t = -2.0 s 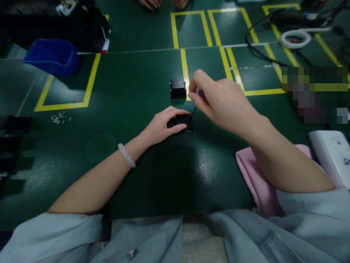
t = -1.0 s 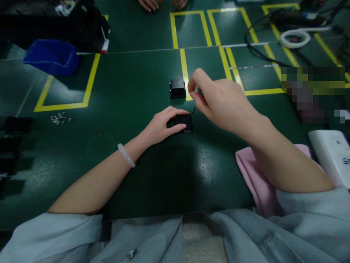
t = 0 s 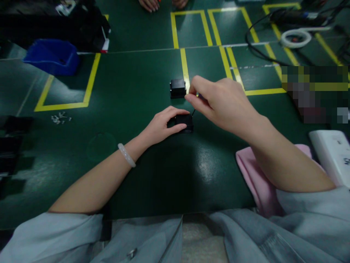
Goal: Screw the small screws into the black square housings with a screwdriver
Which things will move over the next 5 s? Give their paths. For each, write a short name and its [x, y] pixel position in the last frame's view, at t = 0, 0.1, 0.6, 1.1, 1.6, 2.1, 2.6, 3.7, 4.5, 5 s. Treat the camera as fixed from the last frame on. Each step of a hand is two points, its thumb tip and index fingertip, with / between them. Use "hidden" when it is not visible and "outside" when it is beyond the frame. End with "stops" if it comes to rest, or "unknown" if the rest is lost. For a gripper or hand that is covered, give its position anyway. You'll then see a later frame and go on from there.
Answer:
right hand: [190, 95]/[190, 93] [190, 94]/[190, 94] [192, 93]/[188, 89] [194, 93]/[189, 89] [193, 95]/[190, 91] [191, 98]/[190, 95] [191, 98]/[190, 96] [199, 94]/[192, 88] [198, 96]/[191, 89] [194, 96]/[191, 91]

